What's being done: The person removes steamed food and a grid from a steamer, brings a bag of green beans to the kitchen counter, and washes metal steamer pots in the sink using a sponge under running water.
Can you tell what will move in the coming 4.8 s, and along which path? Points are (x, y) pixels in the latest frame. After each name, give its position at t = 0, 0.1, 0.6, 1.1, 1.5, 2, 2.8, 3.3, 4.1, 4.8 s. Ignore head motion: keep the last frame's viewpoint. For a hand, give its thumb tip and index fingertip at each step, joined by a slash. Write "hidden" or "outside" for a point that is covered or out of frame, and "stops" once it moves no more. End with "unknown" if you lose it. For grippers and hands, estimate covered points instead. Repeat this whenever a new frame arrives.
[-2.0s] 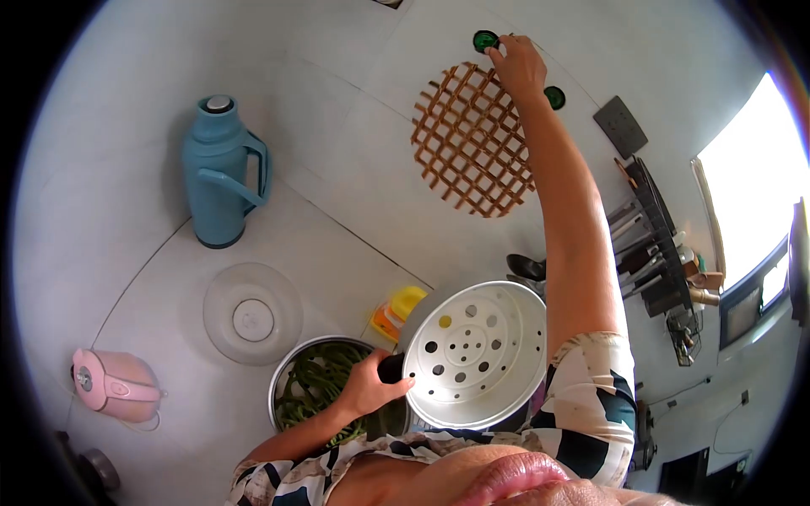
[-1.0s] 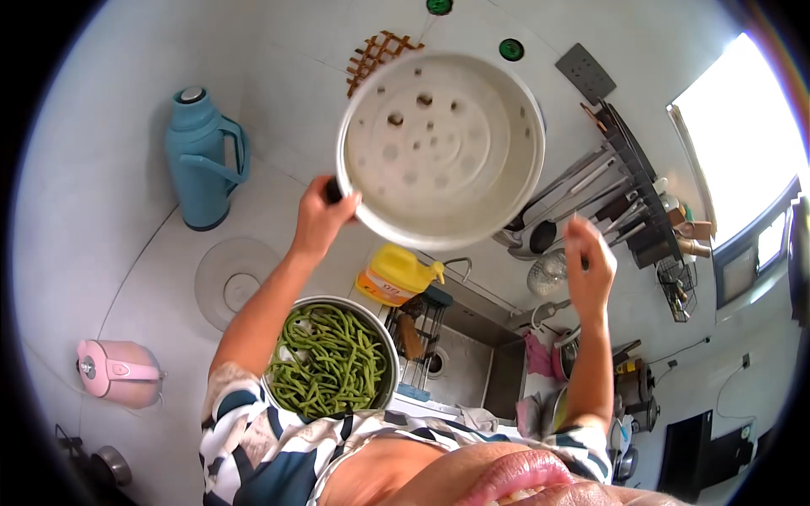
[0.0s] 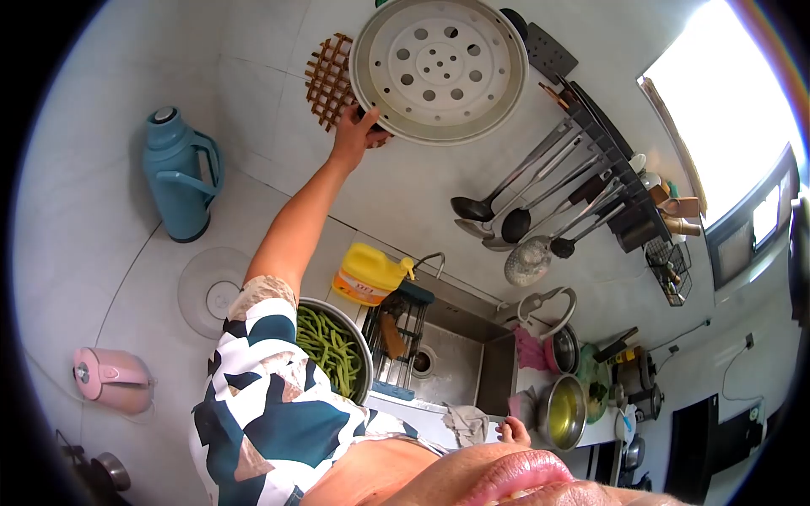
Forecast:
metal steamer tray with large holes: (438, 68) (441, 76) (443, 80) (482, 105) (515, 129) (556, 164) stops
left hand: (376, 110)/(373, 105) (378, 114)/(375, 111) (382, 118)/(377, 113) (288, 199)/(297, 202) (420, 481)/(420, 474) (501, 500)/(499, 498) (505, 473)/(503, 471) (539, 490)/(534, 486) outside outside
right hand: (506, 425)/(506, 420) (501, 426)/(501, 421) (487, 432)/(487, 427) (478, 454)/(476, 452) outside outside outside (526, 500)/(524, 500) (530, 500)/(530, 502) (527, 491)/(529, 491)

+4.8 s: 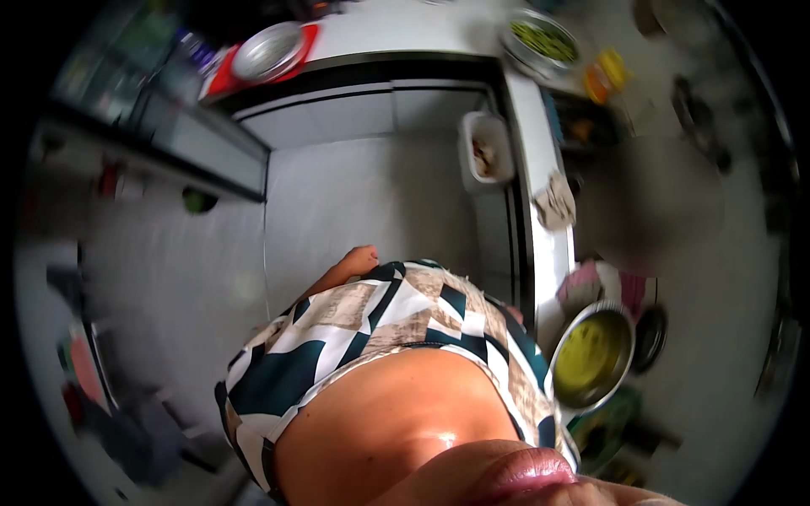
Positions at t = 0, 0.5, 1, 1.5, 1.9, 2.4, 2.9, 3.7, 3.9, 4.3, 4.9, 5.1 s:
left hand: (377, 262)/(374, 259) (312, 360)/(311, 366) (235, 367)/(238, 370) (202, 336)/(204, 338) (147, 313)/(149, 314) (119, 293)/(120, 296) (103, 234)/(104, 234) (100, 249)/(100, 249) (95, 247)/(95, 247) (91, 227)/(92, 227) (99, 215)/(101, 216) (101, 198)/(103, 200)
right hand: (498, 302)/(495, 313) (423, 253)/(429, 258) (304, 255)/(308, 256) (210, 226)/(211, 227) (138, 209)/(139, 209) (139, 209)/(140, 211) (135, 197)/(134, 199) (113, 179)/(114, 179) (110, 194)/(112, 194) (101, 189)/(102, 189) (131, 150)/(134, 147) (128, 150)/(130, 148)

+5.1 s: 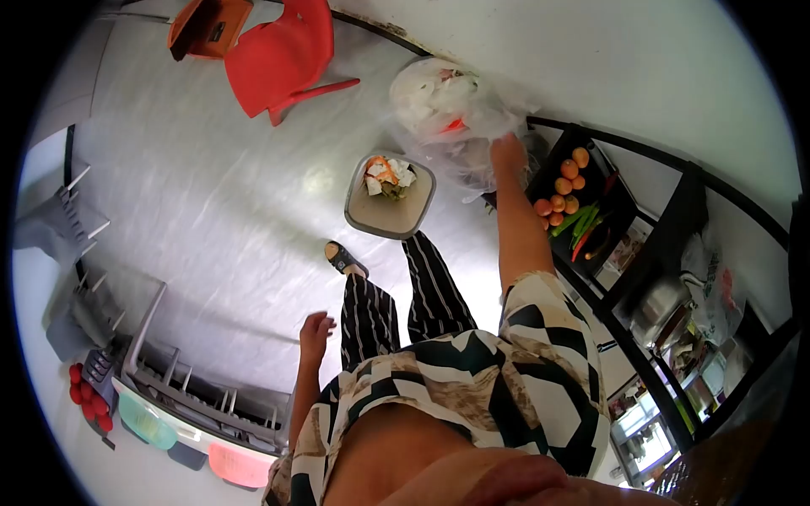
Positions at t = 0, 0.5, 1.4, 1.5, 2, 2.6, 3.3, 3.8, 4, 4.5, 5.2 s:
clear plastic bag: (463, 126) (352, 257) (489, 423) (496, 432) (529, 447) (490, 433) (511, 442) (495, 448) (485, 431) (487, 456) (527, 452)
left hand: (327, 320)/(326, 314) (285, 293)/(289, 272) (453, 494)/(467, 487) (473, 499)/(483, 493) outside/(464, 503) (446, 484)/(452, 477) outside outside/(513, 495) (492, 479)/(496, 474) (509, 491)/(510, 493) (545, 471)/(546, 471)
right hand: (497, 142)/(505, 138) (360, 430)/(357, 432) outside outside (507, 505)/(519, 501) outside outside/(494, 504) (480, 503)/(483, 501) (469, 488)/(478, 483) (490, 489)/(491, 487) (527, 485)/(528, 482)

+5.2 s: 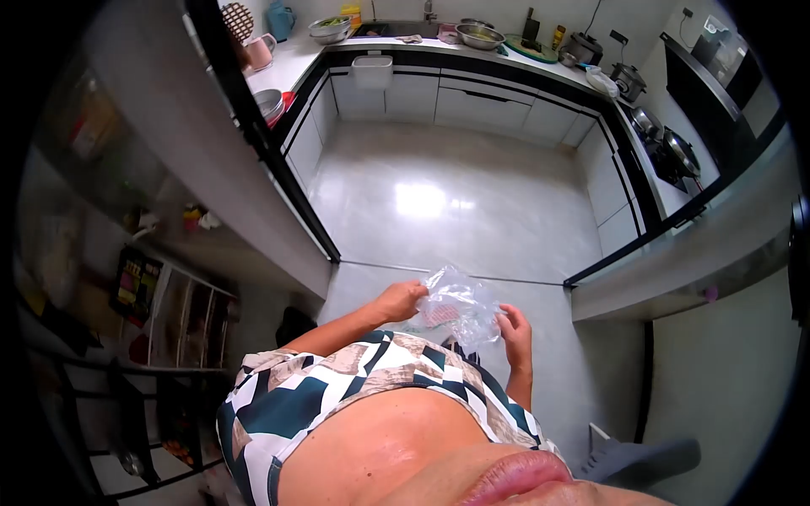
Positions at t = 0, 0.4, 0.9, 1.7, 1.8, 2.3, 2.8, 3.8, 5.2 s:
clear plastic bag: (458, 306) (495, 196) (453, 104) (380, 42) (370, 42) (341, 31) (338, 26) (303, 27) (307, 24)
bunch of green beans: (330, 23) (330, 23) (330, 23) (330, 23) (330, 23) (330, 23) (330, 23) (330, 23) (333, 0)
beige dishcloth: (409, 39) (409, 39) (409, 39) (409, 39) (409, 39) (403, 37) (358, 35) (391, 40) (391, 40)
left hand: (420, 308)/(425, 295) (455, 181)/(451, 175) (420, 119)/(415, 120) (360, 44)/(360, 46) (351, 44)/(351, 46) (336, 29)/(335, 32) (333, 21)/(332, 25) (297, 29)/(297, 31) (302, 23)/(301, 27)
right hand: (500, 317)/(500, 308) (540, 202)/(537, 199) (486, 79)/(482, 77) (403, 34)/(403, 35) (398, 29)/(397, 29) (401, 31)/(401, 31) (361, 33)/(358, 31) (344, 15)/(336, 10) outside

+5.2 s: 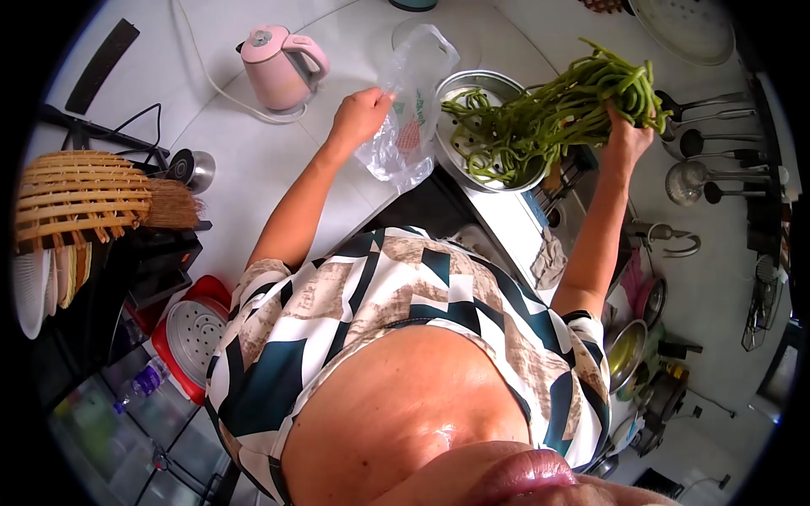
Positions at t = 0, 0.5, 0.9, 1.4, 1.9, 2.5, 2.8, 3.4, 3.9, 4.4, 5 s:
clear plastic bag: (408, 111) (404, 149) (379, 124) (356, 124) (364, 105) (364, 118) (362, 116) (337, 114) (336, 100) (342, 95) (332, 100)
bunch of green beans: (570, 108) (468, 105) (414, 123) (439, 133) (442, 120) (441, 118) (429, 123) (372, 124) (379, 107) (379, 107) (371, 116)
left hand: (391, 96)/(378, 110) (398, 100)/(400, 114) (348, 102)/(361, 104) (391, 131)/(405, 126) (354, 100)/(360, 90) (416, 183)/(417, 158) (395, 161)/(382, 163) (377, 160)/(376, 167) (347, 114)/(349, 121) (346, 118)/(347, 126) (335, 118)/(338, 123)
right hand: (613, 96)/(631, 86) (474, 98)/(478, 66) (422, 124)/(403, 94) (392, 115)/(394, 111) (470, 126)/(478, 79) (490, 127)/(485, 111) (458, 110)/(462, 91) (354, 104)/(350, 96) (486, 139)/(495, 107) (461, 137)/(450, 125) (386, 117)/(385, 110)

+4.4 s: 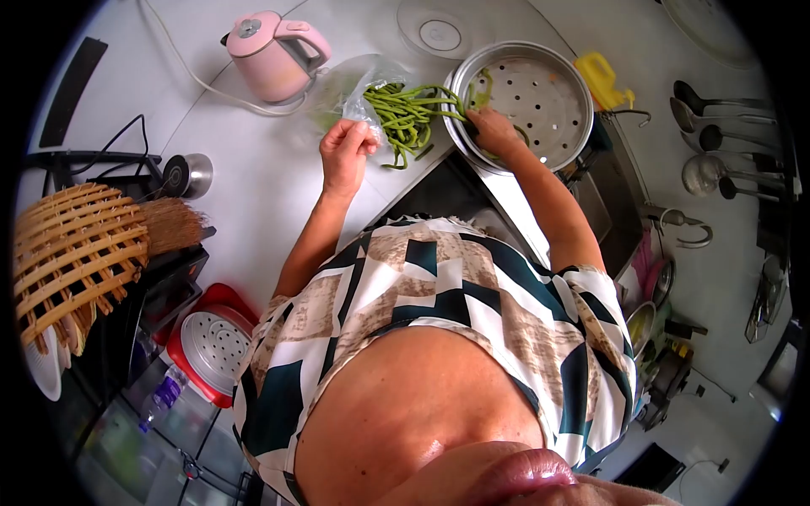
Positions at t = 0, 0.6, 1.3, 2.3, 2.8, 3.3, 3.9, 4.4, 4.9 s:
clear plastic bag: (354, 99) (343, 106) (353, 119) (353, 118) (322, 166) (311, 187) (318, 189) (307, 185) (339, 188)
bunch of green beans: (400, 111) (389, 121) (380, 140) (374, 114) (306, 156) (285, 177) (297, 175) (303, 185) (332, 197)
left hand: (361, 126)/(363, 135) (348, 127)/(353, 133) (342, 176)/(308, 160) (390, 167)/(399, 161) (282, 213)/(280, 204) (287, 216)/(277, 214) (263, 211)/(266, 205) (230, 205)/(234, 199) (264, 223)/(266, 220)
right hand: (481, 130)/(469, 116) (403, 117)/(401, 107) (407, 113)/(407, 85) (395, 125)/(394, 118) (372, 135)/(372, 124) (340, 138)/(338, 127) (346, 147)/(353, 133) (417, 142)/(414, 140) (442, 163)/(440, 160)

